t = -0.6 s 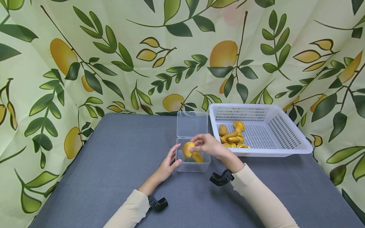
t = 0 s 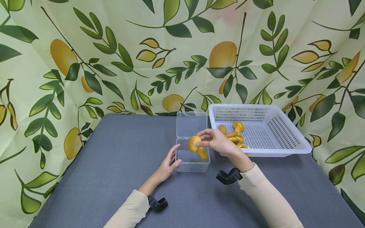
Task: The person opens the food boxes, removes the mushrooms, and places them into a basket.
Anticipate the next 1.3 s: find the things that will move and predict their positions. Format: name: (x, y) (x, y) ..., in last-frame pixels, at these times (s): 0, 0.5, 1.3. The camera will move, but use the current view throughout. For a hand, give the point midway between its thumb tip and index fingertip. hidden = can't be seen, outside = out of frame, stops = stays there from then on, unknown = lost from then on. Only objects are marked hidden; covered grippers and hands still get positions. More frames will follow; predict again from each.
yellow-orange mushroom: (197, 147) (212, 135) (227, 136)
right hand: (198, 142) (214, 129) (232, 125)

